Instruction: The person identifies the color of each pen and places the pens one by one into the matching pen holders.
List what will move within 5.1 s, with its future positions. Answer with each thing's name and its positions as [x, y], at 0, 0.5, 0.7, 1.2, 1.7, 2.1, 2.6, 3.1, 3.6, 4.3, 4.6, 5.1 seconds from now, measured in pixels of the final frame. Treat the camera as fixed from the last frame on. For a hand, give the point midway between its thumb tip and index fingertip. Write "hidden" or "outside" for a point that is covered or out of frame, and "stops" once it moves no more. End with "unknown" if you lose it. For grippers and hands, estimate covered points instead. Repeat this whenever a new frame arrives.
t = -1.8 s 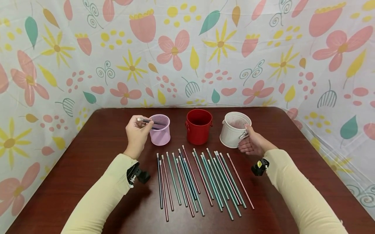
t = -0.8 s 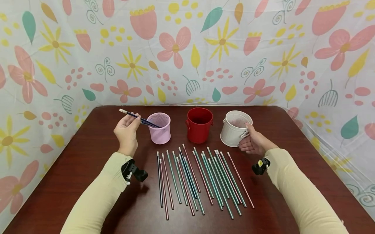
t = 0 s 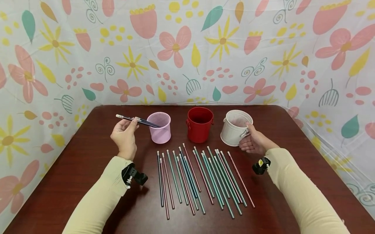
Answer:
dark blue pencil: [136, 121] [136, 122] [137, 122] [142, 119] [147, 118] [147, 120] [147, 120] [147, 120] [147, 120] hidden hidden hidden
dark blue pencil: [160, 179] [160, 179] [160, 179] [160, 179] [160, 179] [160, 179] [160, 179] [160, 179] [159, 180] [153, 168] [154, 156] [149, 144]
left hand: [140, 118] [140, 121] [141, 120] [146, 117] [151, 117] [152, 120] [159, 141] [163, 164] [164, 167] [163, 156] [161, 145] [157, 140]

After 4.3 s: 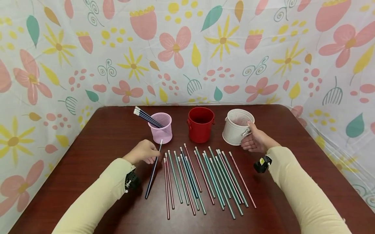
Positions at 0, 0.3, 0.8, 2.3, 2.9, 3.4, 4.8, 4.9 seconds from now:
dark blue pencil: [154, 168] [155, 156] [150, 144] [119, 100] [141, 98] [152, 101] [154, 117] [154, 117]
left hand: [164, 156] [162, 145] [158, 141] [123, 95] [147, 92] [157, 95] [163, 116] [162, 116]

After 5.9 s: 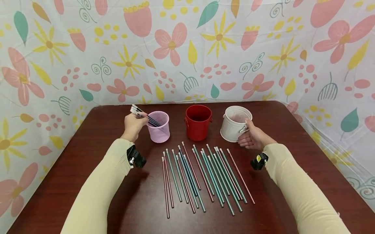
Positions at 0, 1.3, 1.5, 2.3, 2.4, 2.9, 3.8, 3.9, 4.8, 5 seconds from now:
small bunch of dark blue pencils: [189, 174] [189, 174] [189, 174] [189, 174] [189, 174] [187, 173] [184, 141] [180, 139] [154, 102] [148, 96]
left hand: [153, 118] [165, 137] [178, 143] [187, 152] [187, 152] [187, 150] [190, 129] [189, 128] [160, 93] [154, 87]

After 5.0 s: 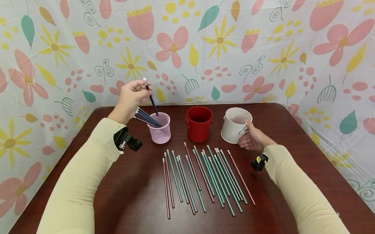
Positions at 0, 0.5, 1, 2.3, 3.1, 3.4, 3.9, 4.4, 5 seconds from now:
small bunch of dark blue pencils: [151, 98] [144, 102] [150, 117] [149, 116] [150, 116] hidden hidden hidden hidden
left hand: [157, 89] [146, 92] [152, 112] [150, 117] [156, 123] [163, 133] stops
right hand: [248, 131] [248, 131] [248, 131] [249, 131] [249, 131] [248, 131] [249, 131] [248, 133] [241, 163]

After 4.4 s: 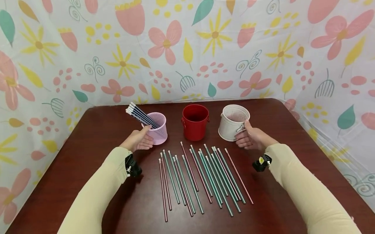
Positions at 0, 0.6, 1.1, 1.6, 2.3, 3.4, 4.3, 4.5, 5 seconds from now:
red pencil: [239, 176] [239, 176] [242, 173] [232, 152] [265, 90] [250, 110] [250, 114] stops
right hand: [246, 131] [239, 162] [239, 162] [234, 140] [282, 79] [263, 102] [260, 111] [262, 116] [243, 135]

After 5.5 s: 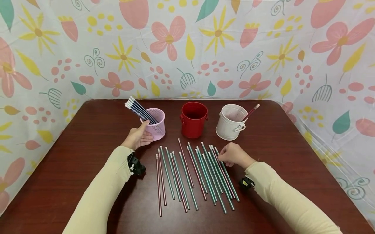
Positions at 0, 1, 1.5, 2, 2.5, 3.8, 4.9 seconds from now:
red pencil: [223, 172] [223, 171] [223, 170] [224, 151] [233, 144] [258, 105] [257, 114]
right hand: [226, 159] [228, 162] [227, 161] [229, 147] [237, 138] [265, 99] [266, 109]

